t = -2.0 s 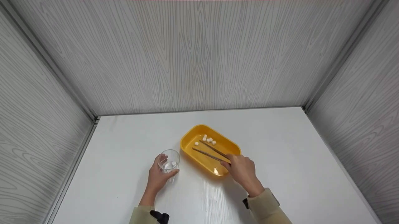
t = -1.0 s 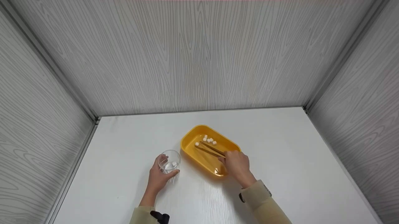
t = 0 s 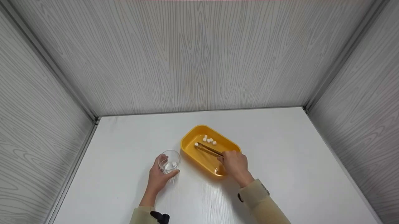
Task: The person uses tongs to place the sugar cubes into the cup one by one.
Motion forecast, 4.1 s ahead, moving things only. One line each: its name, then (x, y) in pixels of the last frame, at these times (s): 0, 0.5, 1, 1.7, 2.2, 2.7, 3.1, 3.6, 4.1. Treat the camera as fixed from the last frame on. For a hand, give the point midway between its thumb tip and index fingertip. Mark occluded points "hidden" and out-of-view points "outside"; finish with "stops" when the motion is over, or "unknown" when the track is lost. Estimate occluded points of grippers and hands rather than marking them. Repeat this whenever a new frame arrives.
metal tongs: (211, 151) (211, 151) (212, 151) (212, 151) (208, 151) (195, 158) (191, 159) (206, 152) (220, 151)
white sugar cube: (196, 144) (196, 144) (197, 144) (196, 142) (188, 142) (174, 150) hidden hidden hidden
right hand: (218, 156) (218, 156) (219, 157) (220, 157) (218, 160) (208, 166) (204, 165) (215, 160) (228, 158)

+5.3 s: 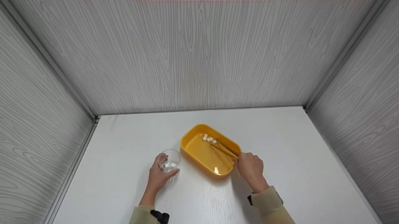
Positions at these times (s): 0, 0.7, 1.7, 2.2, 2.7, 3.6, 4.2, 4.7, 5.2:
metal tongs: (226, 150) (227, 150) (227, 150) (220, 148) (210, 150) (197, 156) (212, 151) (222, 153) (225, 150)
white sugar cube: (214, 142) (214, 142) (212, 141) (204, 139) (191, 140) hidden hidden hidden hidden
right hand: (233, 157) (234, 157) (233, 156) (228, 157) (220, 159) (208, 163) (220, 159) (229, 160) (232, 158)

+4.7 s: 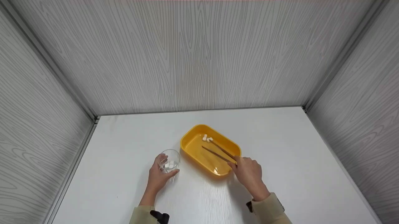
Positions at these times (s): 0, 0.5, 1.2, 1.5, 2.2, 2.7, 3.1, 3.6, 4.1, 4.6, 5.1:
metal tongs: (221, 154) (224, 150) (224, 149) (223, 148) (223, 148) (224, 148) (223, 148) (222, 149) (214, 148) (202, 153) (196, 155)
white sugar cube: (211, 139) (211, 139) (211, 139) (211, 139) (211, 139) (211, 139) (209, 138) (207, 138) (196, 136) (182, 143) hidden

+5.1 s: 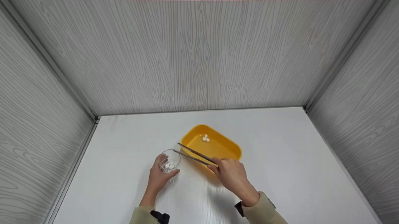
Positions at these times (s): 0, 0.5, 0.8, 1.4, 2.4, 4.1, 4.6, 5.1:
metal tongs: (196, 156) (209, 151) (215, 150) (221, 149) hidden (221, 147) (220, 147) (218, 147)
right hand: (209, 164) (218, 159) (223, 158) (228, 156) unknown

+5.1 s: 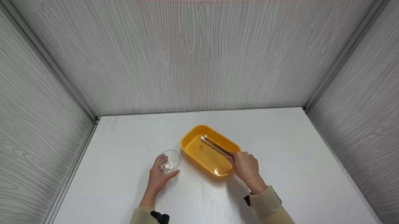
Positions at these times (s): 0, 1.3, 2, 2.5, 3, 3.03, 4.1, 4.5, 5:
metal tongs: (218, 147) (195, 159) (213, 151) (217, 151) (216, 149) stops
right hand: (226, 156) (208, 167) (221, 159) (225, 158) (224, 156) stops

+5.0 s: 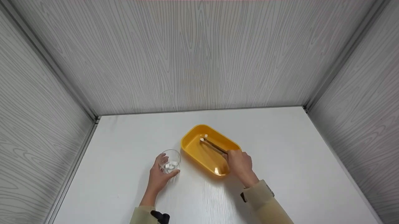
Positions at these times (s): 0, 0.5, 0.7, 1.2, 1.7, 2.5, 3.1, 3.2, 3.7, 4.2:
metal tongs: (215, 147) (215, 148) (213, 148) (201, 154) (193, 158) (214, 150) (219, 147) (219, 147) (218, 145) (218, 144)
white sugar cube: (202, 139) (200, 139) (198, 138) (182, 144) hidden hidden hidden hidden hidden hidden
right hand: (222, 153) (224, 156) (223, 157) (214, 164) (208, 166) (223, 158) (227, 154) (227, 154) (227, 152) (224, 151)

